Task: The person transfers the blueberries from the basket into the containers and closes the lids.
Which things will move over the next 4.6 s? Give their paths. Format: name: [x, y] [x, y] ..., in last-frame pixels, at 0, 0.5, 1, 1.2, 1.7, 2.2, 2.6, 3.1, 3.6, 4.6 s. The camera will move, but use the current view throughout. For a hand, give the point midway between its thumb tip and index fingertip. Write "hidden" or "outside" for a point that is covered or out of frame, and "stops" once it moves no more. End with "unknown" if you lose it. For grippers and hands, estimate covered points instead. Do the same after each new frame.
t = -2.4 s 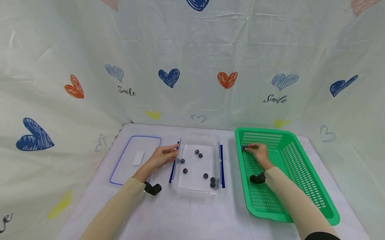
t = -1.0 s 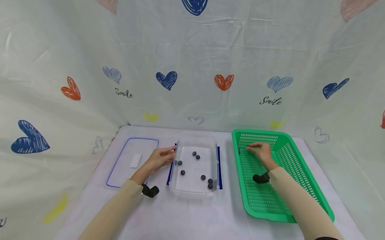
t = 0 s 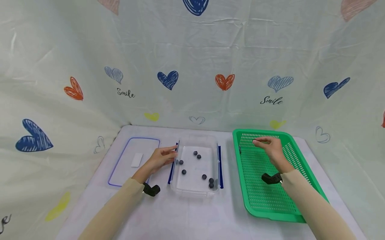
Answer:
blueberry: [254, 141] [248, 139] [236, 140] [233, 141] [219, 144] [213, 147] [209, 149] [203, 169] stops
right hand: [254, 141] [248, 139] [236, 141] [233, 142] [218, 145] [212, 148] [207, 150] [211, 147] [228, 140] [242, 144]

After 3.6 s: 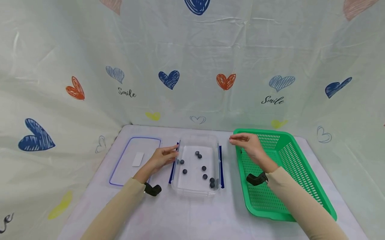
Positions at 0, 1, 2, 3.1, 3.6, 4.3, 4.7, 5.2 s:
blueberry: [241, 152] [241, 152] [242, 152] [245, 148] [249, 142] [239, 140] [225, 141] [216, 148]
right hand: [229, 140] [243, 144] [240, 153] [244, 147] [247, 143] [236, 139] [223, 142] [214, 148]

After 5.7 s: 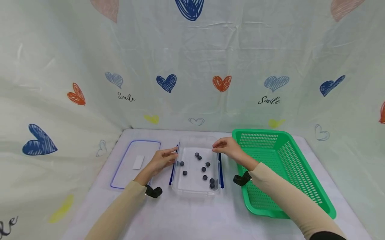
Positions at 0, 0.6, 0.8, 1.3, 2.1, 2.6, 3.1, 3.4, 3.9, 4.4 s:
blueberry: [239, 148] [239, 148] [239, 148] [239, 148] [239, 148] [239, 148] [239, 148] [239, 148] [245, 146] [247, 143]
right hand: [211, 149] [227, 138] [232, 135] [240, 139] [239, 146] [239, 148] [239, 149] [240, 147] [246, 146] [247, 142]

